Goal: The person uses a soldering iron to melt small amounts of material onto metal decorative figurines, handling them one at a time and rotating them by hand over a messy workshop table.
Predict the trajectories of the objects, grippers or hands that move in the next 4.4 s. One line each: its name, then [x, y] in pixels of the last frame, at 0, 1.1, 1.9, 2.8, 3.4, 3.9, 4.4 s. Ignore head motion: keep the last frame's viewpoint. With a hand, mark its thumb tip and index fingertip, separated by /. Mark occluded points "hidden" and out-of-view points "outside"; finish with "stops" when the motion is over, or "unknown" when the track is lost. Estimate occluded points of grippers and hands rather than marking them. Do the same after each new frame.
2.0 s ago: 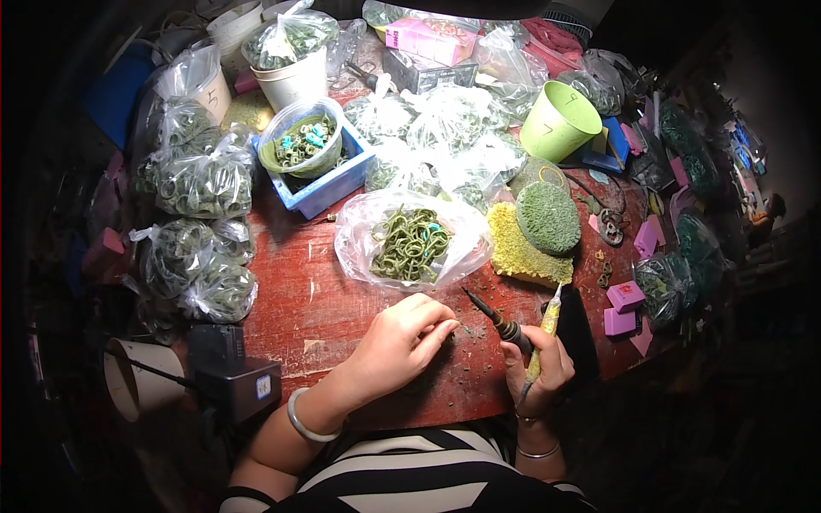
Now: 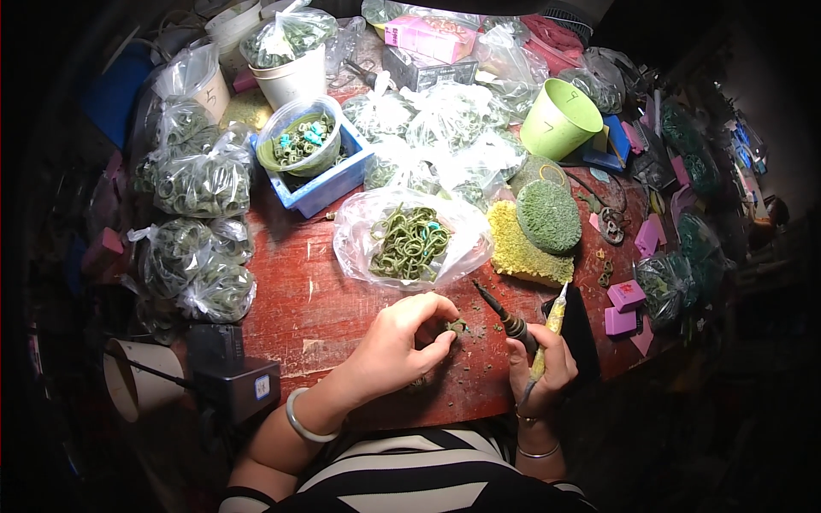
black soldering iron: hidden [513, 323] [532, 293] [475, 338] [498, 309] [495, 326] [479, 353]
yellow-handled craft knife: hidden [551, 326] [555, 323] [512, 320] [532, 314] [525, 320] [516, 326]
green wax ring: [455, 327] [453, 322] [444, 314] [459, 347] [454, 333] [459, 330] [464, 330]
green wax ring: hidden [452, 337] [440, 323] [463, 353] [478, 314] [490, 282] [490, 282]
left hand: [452, 337]/[454, 316] [450, 325]/[458, 311] [434, 301]/[446, 294] [456, 339]/[471, 329] [456, 342]/[460, 310] [463, 349]/[466, 318] [462, 344]/[469, 319]

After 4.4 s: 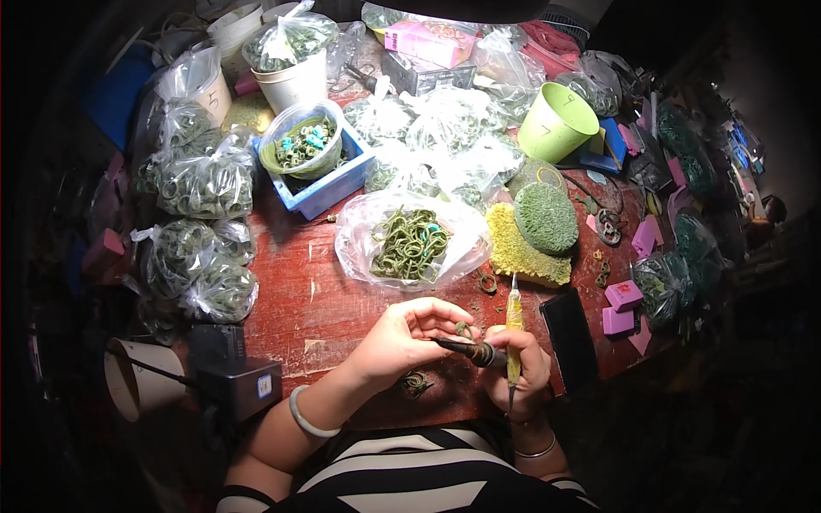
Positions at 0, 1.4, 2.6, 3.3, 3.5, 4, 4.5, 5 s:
black soldering iron: [478, 353] [499, 318] [495, 328] [493, 328] [493, 328] [499, 325] [505, 298] [486, 292]
yellow-handled craft knife: [514, 326] [536, 323] [532, 325] [531, 325] [531, 325] [536, 323] [536, 304] [519, 296]
green wax ring: [463, 330] [449, 306] [438, 298] [436, 298] [439, 298] [442, 300] [444, 306] [445, 307]
green wax ring: [488, 282] [488, 282] [488, 282] [488, 282] [488, 282] [488, 282] [488, 282] [479, 298]
left hand: [462, 343]/[468, 319] [446, 316]/[448, 298] [440, 314]/[438, 289] [440, 314]/[439, 288] [441, 314]/[440, 288] [442, 316]/[441, 290] [452, 327]/[450, 291] [455, 329]/[448, 296]
right hand: [481, 357]/[491, 339] [492, 329]/[514, 318] [490, 338]/[511, 328] unknown

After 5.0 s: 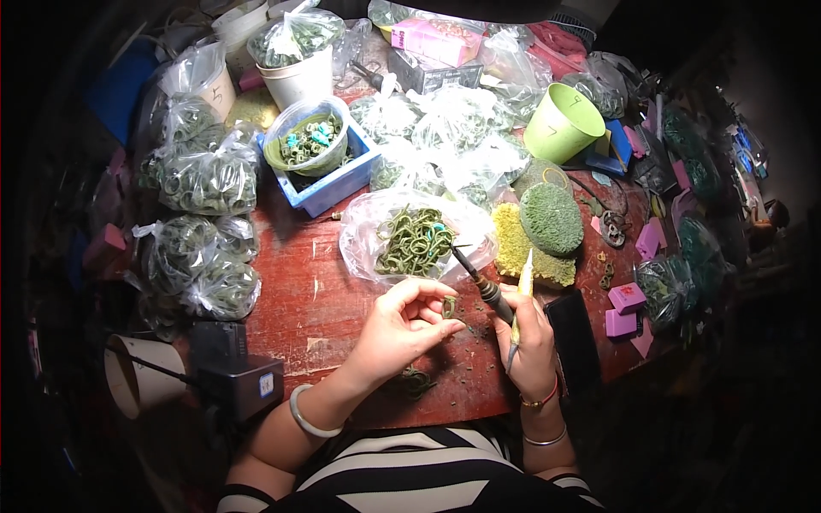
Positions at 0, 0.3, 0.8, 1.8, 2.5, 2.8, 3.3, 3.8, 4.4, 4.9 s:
black soldering iron: [490, 292] [490, 294] [482, 331] [483, 355] [498, 311] [534, 284] [540, 301] [500, 320] [492, 320] [489, 320]
yellow-handled craft knife: [523, 296] [524, 299] [518, 316] [516, 322] [537, 310] [554, 317] [565, 324] [541, 318] [536, 315] [534, 315]
green wax ring: [449, 307] [446, 307] [436, 326] [426, 320] [420, 312] [416, 307] stops
green wax ring: [484, 298] [479, 307] [473, 312] [461, 322] [453, 310] [446, 303] [443, 299] [443, 298] [435, 305] [429, 306]
left hand: [459, 329]/[453, 296] [456, 327]/[452, 294] [463, 337]/[455, 325] [461, 337]/[449, 314] [459, 328]/[451, 296] [455, 323]/[451, 293] [454, 319]/[450, 290] [452, 318]/[448, 292] [450, 319]/[440, 299] [449, 317]/[440, 304]
right hand: [497, 313]/[502, 297] [497, 315]/[502, 299] [482, 338]/[488, 322] [470, 348]/[494, 339] [489, 327]/[513, 317] [523, 309]/[540, 296] [528, 314]/[547, 307] [489, 333]/[514, 320] [482, 333]/[506, 320] [479, 335]/[504, 321]

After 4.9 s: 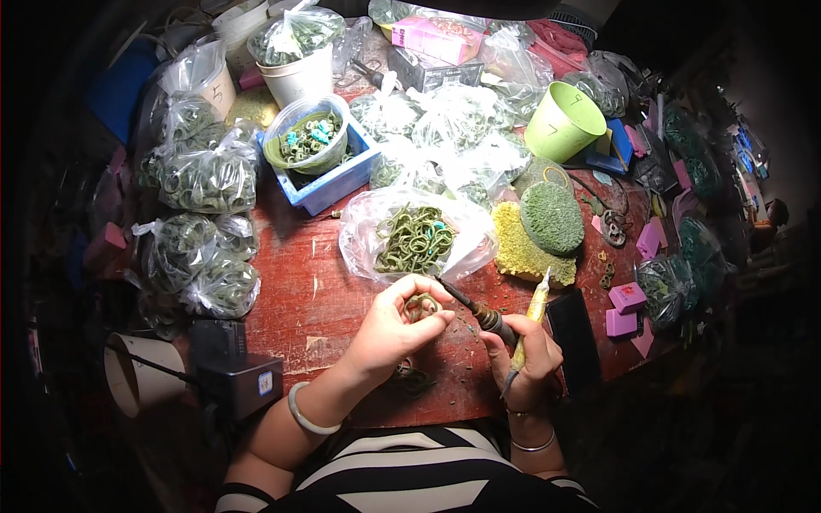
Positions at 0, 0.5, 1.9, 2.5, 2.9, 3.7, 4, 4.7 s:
black soldering iron: [489, 319] [489, 319] [489, 318] [492, 334] [489, 337] [493, 344] [497, 345] [529, 282]
yellow-handled craft knife: [534, 314] [533, 314] [534, 313] [524, 311] [524, 311] [518, 314] [516, 317] [558, 317]
small bunch of green wax rings: [410, 377] [416, 377] [439, 336] hidden hidden hidden hidden [440, 337]
green wax ring: hidden hidden hidden hidden [450, 334] [457, 338] [459, 340] [442, 300]
left hand: [449, 315]/[439, 303] [428, 384]/[415, 340] [404, 382]/[399, 365] [460, 340]/[452, 339] [466, 347]/[467, 330] [464, 351]/[467, 339] [466, 354]/[469, 342] [453, 318]/[454, 297]
right hand: [478, 334]/[504, 320] [479, 332]/[504, 319] [479, 331]/[503, 318] [472, 346]/[496, 329] [477, 345]/[494, 329] [476, 351]/[496, 333] [476, 353]/[496, 336] [536, 307]/[546, 297]

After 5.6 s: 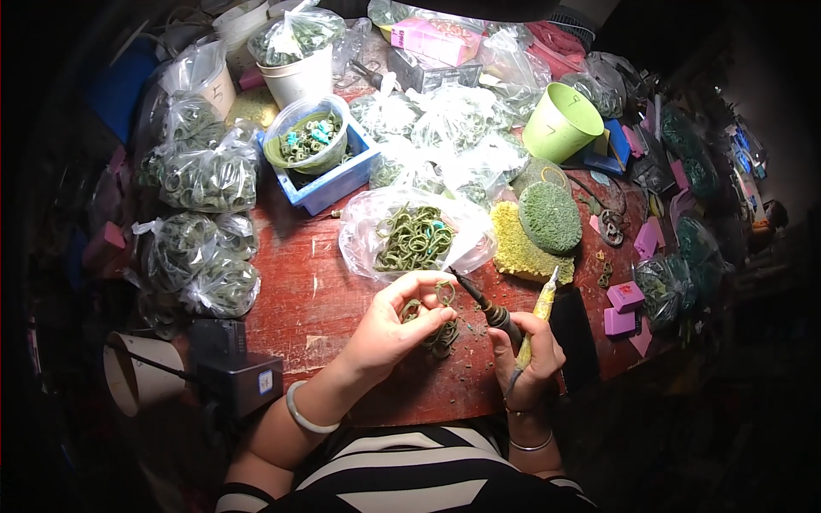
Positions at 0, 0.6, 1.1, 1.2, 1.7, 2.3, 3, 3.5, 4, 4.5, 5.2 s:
green wax ring: [444, 294] [445, 293] [445, 291] [442, 287] [435, 285] [434, 284] [434, 284] [434, 285] [430, 286] [429, 287] [417, 312]
left hand: [450, 316]/[454, 283] [450, 312]/[446, 283] [448, 309]/[442, 280] [445, 306]/[438, 277] [441, 302]/[433, 273] [439, 302]/[434, 272] unknown

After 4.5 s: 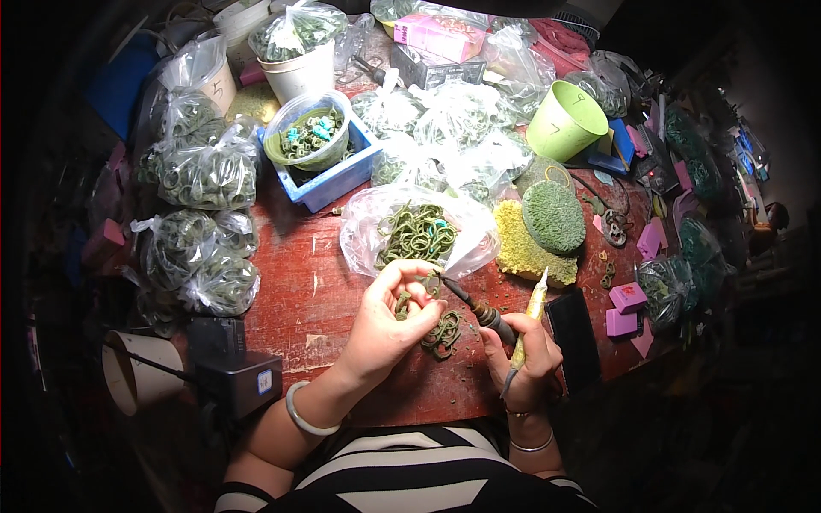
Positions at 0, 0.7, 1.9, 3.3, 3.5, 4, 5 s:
black soldering iron: [488, 317] [498, 319] [497, 318] [508, 340] [506, 345] [509, 326] [535, 288]
yellow-handled craft knife: [531, 314] [543, 318] [543, 317] [526, 316] [522, 317] [542, 308] [561, 322]
green wax ring: [431, 286] [419, 311] [421, 312] hidden hidden hidden hidden
green wax ring: hidden hidden [457, 313] [466, 329] [465, 332] [464, 328] [453, 303]
left hand: [442, 306]/[434, 272] [453, 325]/[443, 317] [451, 321]/[444, 317] [473, 342]/[472, 329] [474, 347]/[473, 334] [469, 338]/[468, 325] [460, 322]/[463, 296]
right hand: [481, 330]/[505, 320] [489, 333]/[514, 321] [487, 333]/[512, 321] [484, 347]/[507, 330] [481, 353]/[504, 333] [493, 333]/[516, 321] [532, 308]/[545, 301]

